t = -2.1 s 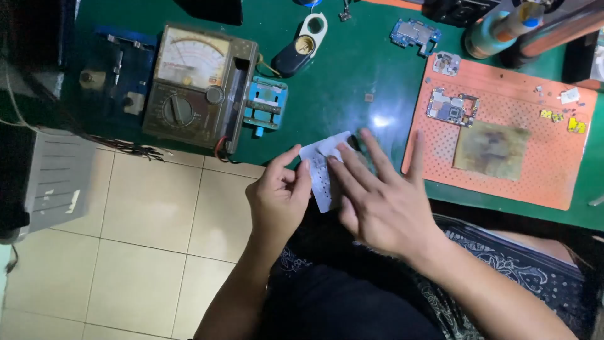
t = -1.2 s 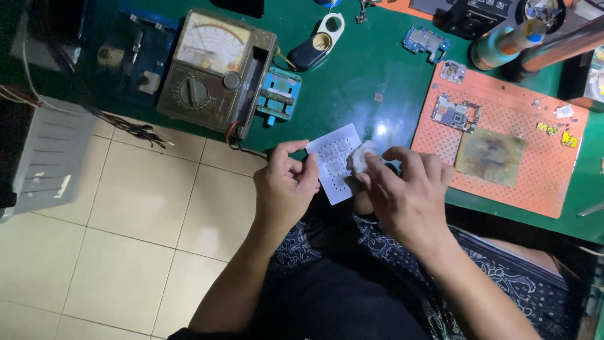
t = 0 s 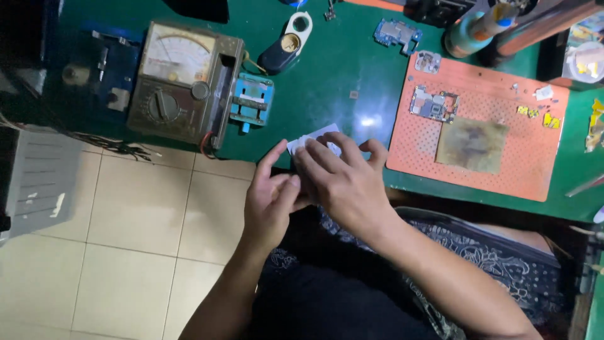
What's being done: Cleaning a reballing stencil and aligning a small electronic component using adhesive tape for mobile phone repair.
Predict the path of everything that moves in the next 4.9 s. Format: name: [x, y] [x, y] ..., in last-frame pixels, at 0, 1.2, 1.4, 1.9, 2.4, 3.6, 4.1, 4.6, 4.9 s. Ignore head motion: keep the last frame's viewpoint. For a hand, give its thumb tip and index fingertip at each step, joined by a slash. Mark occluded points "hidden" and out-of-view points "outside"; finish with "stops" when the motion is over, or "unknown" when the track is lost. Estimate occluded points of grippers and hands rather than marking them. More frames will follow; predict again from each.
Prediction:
perforated metal reballing stencil: [316, 153] [277, 174] [293, 175] [325, 154] [311, 150] [230, 239] [248, 229] [273, 211] [270, 195]
crumpled white tissue: [316, 146] [319, 128] [348, 133] [341, 171] [315, 147] [309, 100] [287, 124] stops
left hand: [298, 178]/[284, 143] [266, 192]/[257, 187] [276, 195]/[266, 186] [300, 179]/[316, 178] [305, 182]/[312, 181] [212, 269]/[197, 269] [235, 247]/[217, 245] [264, 227]/[248, 216] [260, 210]/[241, 202]
right hand: [310, 164]/[297, 147] [332, 151]/[317, 134] [364, 149]/[352, 136] [357, 186]/[342, 175] [329, 169]/[315, 148] [322, 124]/[311, 115] [329, 134]/[325, 121] [369, 98]/[362, 98] [361, 128]/[364, 139]

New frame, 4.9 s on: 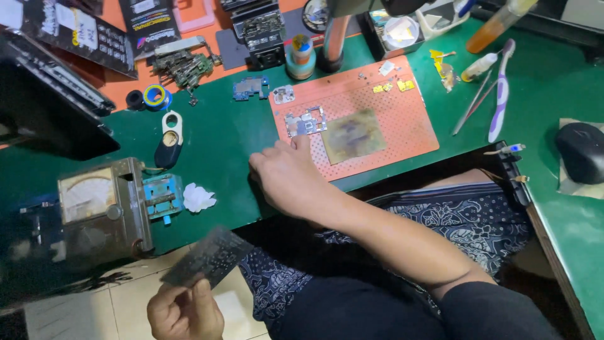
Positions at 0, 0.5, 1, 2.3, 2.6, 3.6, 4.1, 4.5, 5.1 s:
perforated metal reballing stencil: [209, 262] [209, 190] hidden hidden hidden hidden hidden [201, 198] [201, 198]
strip of white adhesive tape: hidden hidden hidden outside outside outside outside outside [512, 239]
left hand: [202, 279]/[184, 280] [197, 201]/[180, 198] [477, 206]/[480, 199] [480, 263]/[486, 261] [509, 276]/[514, 276] [486, 270]/[486, 269] [517, 284]/[518, 282] [495, 242]/[491, 226] [478, 188]/[473, 186]
right hand: [259, 169]/[266, 176] [411, 164]/[417, 171] [550, 198]/[556, 194] outside outside outside outside outside [518, 248]/[523, 249]

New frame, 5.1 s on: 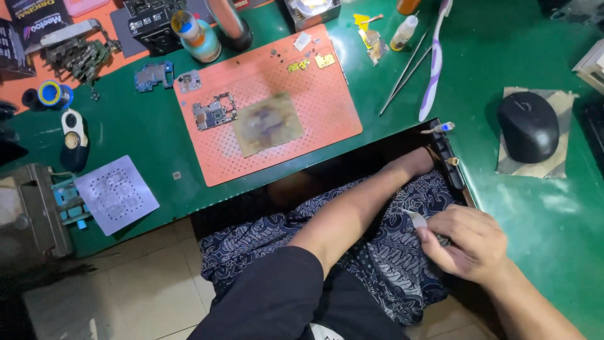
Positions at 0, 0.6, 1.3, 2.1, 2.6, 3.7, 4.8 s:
small square chip: [176, 175] [176, 175] [176, 175] hidden hidden [351, 211] [360, 212]
strip of white adhesive tape: [415, 219] [393, 202] [340, 236] [354, 219] [353, 216] [363, 206] [366, 208]
left hand: [432, 157]/[430, 154] [315, 186]/[328, 162] [333, 235]/[332, 205] [161, 183]/[157, 173] [221, 204]/[218, 203] [350, 215]/[353, 201] [359, 212]/[357, 203]
right hand: [419, 229]/[426, 229] [399, 215]/[406, 219] [347, 243]/[351, 236] [369, 221]/[370, 199] [370, 219]/[367, 196] [374, 209]/[371, 193] [372, 211]/[367, 195]

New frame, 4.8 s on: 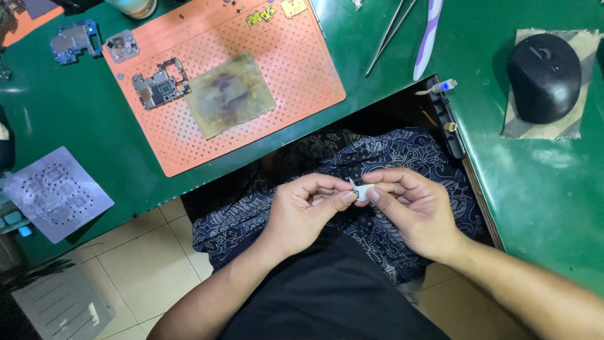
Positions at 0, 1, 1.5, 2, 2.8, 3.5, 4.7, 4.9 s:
perforated metal reballing stencil: [58, 195] [58, 195] [58, 195] [51, 197] [318, 175] [325, 186] [366, 203] [367, 204]
small square chip: [356, 194] [358, 207] [358, 213] [361, 202] [386, 201] [380, 201] hidden hidden
strip of white adhesive tape: [363, 191] [356, 203] [358, 213] [362, 203] [387, 200] [384, 200] hidden hidden
left hand: [355, 196]/[352, 185] [351, 208]/[329, 168] [280, 271]/[280, 208] [55, 216]/outside [301, 188]/[301, 160] [310, 196]/[305, 170] [351, 213]/[336, 188] [351, 214]/[334, 189]
right hand: [370, 193]/[364, 175] [372, 213]/[372, 183] [373, 214]/[375, 190] [381, 207]/[379, 178] [410, 206]/[405, 182] [402, 204]/[394, 183] [401, 221]/[381, 209] [399, 222]/[379, 213]

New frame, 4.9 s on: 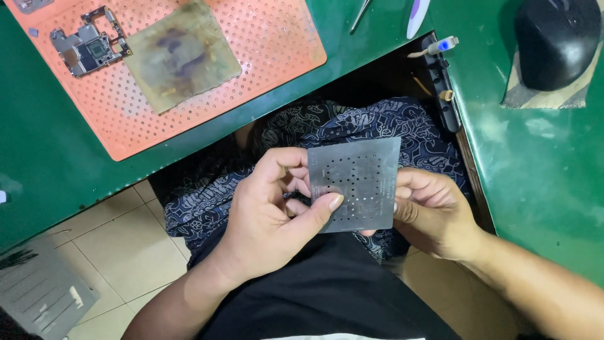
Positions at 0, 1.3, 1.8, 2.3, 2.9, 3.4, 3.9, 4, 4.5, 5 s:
left hand: [335, 199]/[315, 170] [334, 200]/[316, 170] [334, 202]/[316, 169] [335, 200]/[319, 167] [337, 200]/[317, 164] [334, 198]/[317, 164] [334, 199]/[317, 165] [334, 200]/[317, 163] [336, 201]/[319, 165] [336, 199]/[320, 137]

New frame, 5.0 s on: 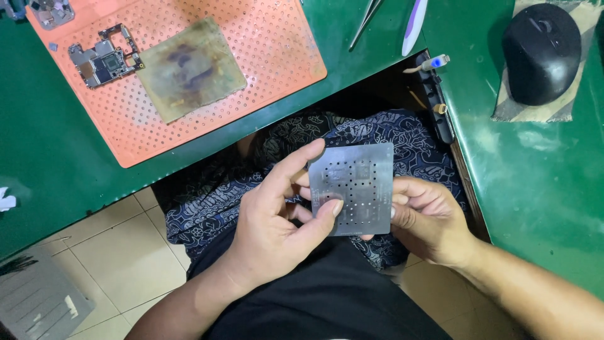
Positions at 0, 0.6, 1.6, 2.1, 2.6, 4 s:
perforated metal reballing stencil: [350, 190] [340, 186] [343, 180] [340, 173] [339, 177] [358, 188]
strip of white adhesive tape: hidden hidden [351, 263] [344, 284] [343, 284] hidden
left hand: [335, 204]/[320, 146] [337, 203]/[278, 122] [338, 199]/[299, 139] [332, 192]/[288, 122] [331, 195]/[290, 124] [358, 202]/[326, 143]
right hand: [389, 211]/[367, 200] [385, 208]/[371, 183] [382, 291]/[361, 279] [369, 301]/[358, 302] [372, 302]/[352, 304] [391, 208]/[377, 195]

